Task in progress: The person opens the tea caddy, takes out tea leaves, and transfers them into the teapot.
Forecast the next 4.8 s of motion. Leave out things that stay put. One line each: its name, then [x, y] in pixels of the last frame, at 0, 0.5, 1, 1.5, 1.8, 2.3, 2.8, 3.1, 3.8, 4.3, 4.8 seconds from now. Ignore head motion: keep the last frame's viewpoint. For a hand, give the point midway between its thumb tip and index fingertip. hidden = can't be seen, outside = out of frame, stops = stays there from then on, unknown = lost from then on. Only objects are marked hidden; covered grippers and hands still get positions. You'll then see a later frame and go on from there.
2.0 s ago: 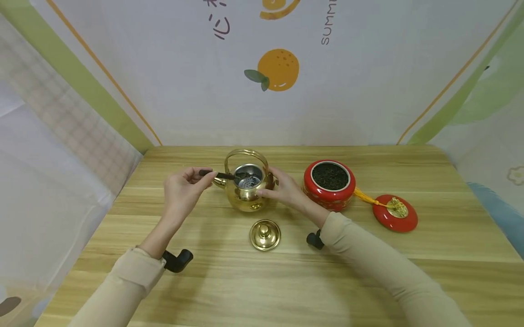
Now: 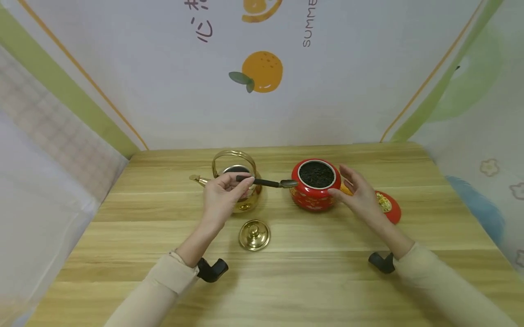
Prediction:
dark tea scoop: [267, 183] [290, 175] [298, 174] [298, 174] [299, 175] [301, 175] [303, 175] [303, 176] [302, 175] [298, 175] [295, 171]
left hand: [247, 178] [274, 169] [284, 168] [288, 166] [290, 167] [292, 171] [296, 174] [296, 174] [293, 174] [284, 172] [277, 169]

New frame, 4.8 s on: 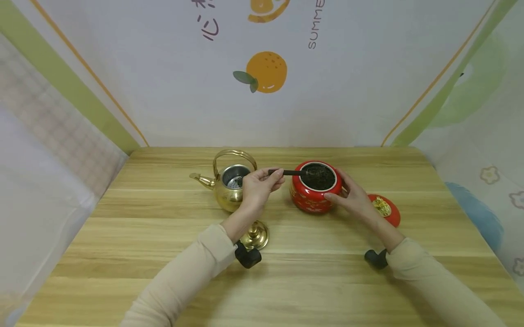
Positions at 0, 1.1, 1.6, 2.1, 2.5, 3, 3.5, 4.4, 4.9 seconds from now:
dark tea scoop: [296, 173] [258, 166] [220, 176] [207, 180] [207, 181] [210, 179] [212, 177] [217, 174] [184, 184]
left hand: [278, 170] [232, 167] [194, 179] [184, 182] [183, 182] [188, 179] [193, 175] [201, 172] [163, 185]
right hand: [328, 181] [305, 177] [267, 180] [253, 180] [245, 180] stops

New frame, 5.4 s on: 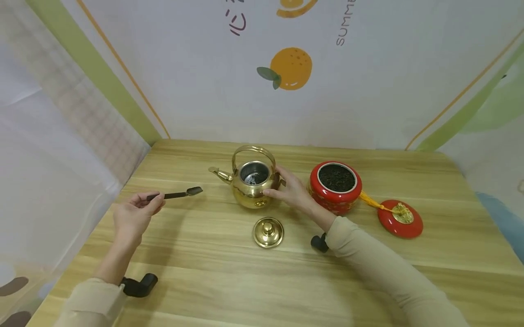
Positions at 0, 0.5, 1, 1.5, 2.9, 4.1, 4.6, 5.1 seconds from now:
dark tea scoop: [175, 194] [185, 197] [195, 205] stops
gold teapot lid: [268, 232] [268, 232] [268, 232] [268, 232] [268, 231] [244, 207] [252, 174] [256, 174]
left hand: [159, 195] [169, 199] [178, 217] [184, 224] [260, 225] [239, 203] [241, 168] [248, 163]

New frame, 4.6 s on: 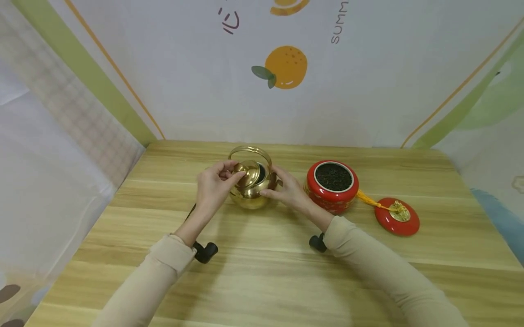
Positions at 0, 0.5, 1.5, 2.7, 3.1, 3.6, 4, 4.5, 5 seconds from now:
left hand: [237, 169] [244, 164] [247, 165] [247, 165] [243, 169] [275, 184] [299, 182] [313, 179] [316, 179]
right hand: [259, 179] [258, 178] [259, 178] [259, 178] [263, 178] [300, 195] [376, 193] [402, 206] [397, 211]

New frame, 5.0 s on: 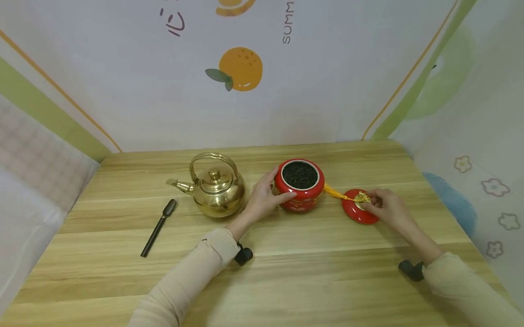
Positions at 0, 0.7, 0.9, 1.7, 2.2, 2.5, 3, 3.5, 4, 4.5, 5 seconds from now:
red tea caddy lid with tassel: [361, 205] [360, 205] [360, 206] [350, 179] [316, 163] [303, 167] [299, 172] [296, 174] stops
right hand: [362, 202] [362, 202] [362, 202] [354, 172] [320, 155] [306, 159] [301, 163] [299, 165] stops

